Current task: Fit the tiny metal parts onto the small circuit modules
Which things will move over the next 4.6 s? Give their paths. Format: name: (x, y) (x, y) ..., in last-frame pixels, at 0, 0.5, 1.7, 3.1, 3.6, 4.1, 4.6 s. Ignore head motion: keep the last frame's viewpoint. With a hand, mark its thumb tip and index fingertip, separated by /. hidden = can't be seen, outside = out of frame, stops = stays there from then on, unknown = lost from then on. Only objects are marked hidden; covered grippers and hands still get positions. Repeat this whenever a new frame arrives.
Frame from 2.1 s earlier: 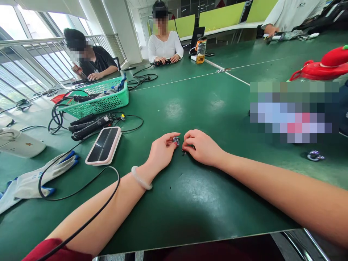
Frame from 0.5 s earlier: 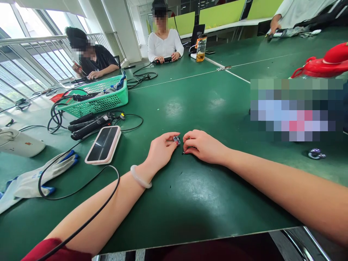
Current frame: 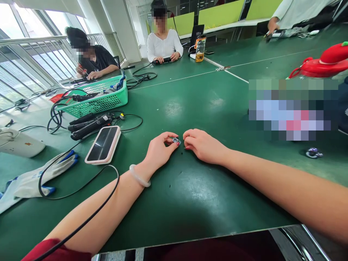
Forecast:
left hand: (178, 143)/(178, 138) (184, 146)/(181, 140) stops
right hand: (186, 145)/(187, 150) (187, 141)/(187, 146) (185, 143)/(187, 144) (186, 142)/(182, 144) (185, 143)/(180, 144) (186, 143)/(179, 142) (196, 153)/(194, 143)

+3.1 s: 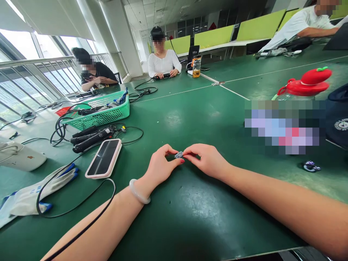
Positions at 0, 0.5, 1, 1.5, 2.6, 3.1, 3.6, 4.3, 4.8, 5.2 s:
right hand: (186, 156)/(182, 158) (185, 157)/(180, 158) (186, 158)/(179, 156) (197, 167)/(194, 156) (194, 152)/(188, 156) (192, 153)/(187, 155) (194, 152)/(185, 156) (191, 156)/(185, 158) (191, 153)/(187, 158) (191, 152)/(186, 156)

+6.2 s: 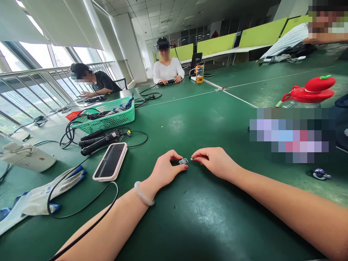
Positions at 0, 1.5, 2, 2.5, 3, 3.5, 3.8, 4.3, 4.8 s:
left hand: (188, 166)/(181, 162) (191, 170)/(184, 164) (188, 166)/(182, 162) (187, 164)/(181, 159) (188, 165)/(181, 160) (190, 168)/(182, 162) (191, 169)/(184, 163) (192, 166)/(186, 160) (193, 165)/(194, 157)
right hand: (196, 157)/(192, 160) (191, 163)/(187, 164) (191, 162)/(185, 160) (193, 165)/(192, 164) (192, 166)/(196, 168) (192, 163)/(194, 165) (191, 164)/(193, 166) (186, 166)/(191, 163) (181, 171)/(188, 166)

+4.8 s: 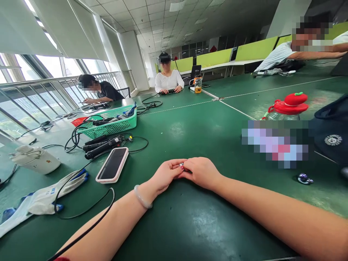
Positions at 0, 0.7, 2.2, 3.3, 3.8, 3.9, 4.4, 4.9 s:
small circuit module: (182, 165) (176, 161) hidden (178, 166) (183, 168) stops
left hand: (188, 168)/(190, 161) (176, 162)/(179, 156) (166, 161)/(170, 158) (179, 171)/(185, 165) (185, 175)/(185, 165) (186, 175)/(186, 165) (189, 177)/(187, 161) (187, 178)/(188, 162)
right hand: (178, 175)/(185, 171) (181, 169)/(186, 167) (188, 168)/(189, 166) (188, 176)/(186, 176) (187, 170)/(189, 170) (187, 171)/(189, 171) (186, 169)/(191, 170) (185, 172)/(187, 172)

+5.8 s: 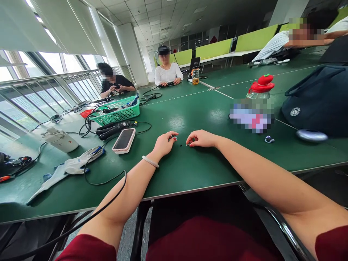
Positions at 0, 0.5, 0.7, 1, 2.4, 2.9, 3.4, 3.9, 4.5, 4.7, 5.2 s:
small circuit module: (173, 137) (176, 140) (176, 140) (176, 141) (178, 142) (179, 143) (178, 143) (180, 144) (181, 142) (181, 142) (175, 136)
left hand: (174, 138)/(178, 134) (177, 141)/(179, 138) (178, 142)/(179, 138) (179, 143)/(179, 140) (180, 146)/(179, 141) (183, 147)/(179, 142) (183, 147)/(179, 142) (183, 147)/(180, 142) (185, 147)/(181, 142) (185, 146)/(182, 142) (178, 139)/(176, 135)
right hand: (190, 146)/(188, 146) (187, 145)/(188, 146) (187, 146)/(188, 147) (187, 146)/(188, 147) (186, 142)/(186, 143) (182, 139)/(183, 141) (182, 140)/(183, 142) (182, 140)/(183, 141) (183, 142)/(183, 143) (183, 142)/(184, 143) (183, 141)/(181, 141)

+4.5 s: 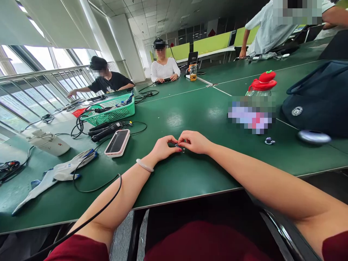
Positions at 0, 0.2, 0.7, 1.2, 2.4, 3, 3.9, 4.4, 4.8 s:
small circuit module: (177, 145) (177, 145) (171, 138) (175, 140) (173, 137) (175, 138) (176, 140) (176, 141) (177, 143)
left hand: (182, 150)/(178, 145) (182, 150)/(178, 145) (174, 141)/(172, 137) (177, 143)/(174, 139) (178, 138)/(174, 137) (179, 141)/(176, 139) (180, 142)/(177, 140) (180, 143)/(177, 141) (180, 146)/(179, 143)
right hand: (179, 144)/(179, 146) (179, 145)/(180, 146) (179, 144)/(177, 144) (179, 142)/(179, 144) (183, 138)/(179, 135) (182, 148)/(185, 150) (182, 142)/(183, 145) (186, 145)/(184, 146) (188, 141)/(189, 144)

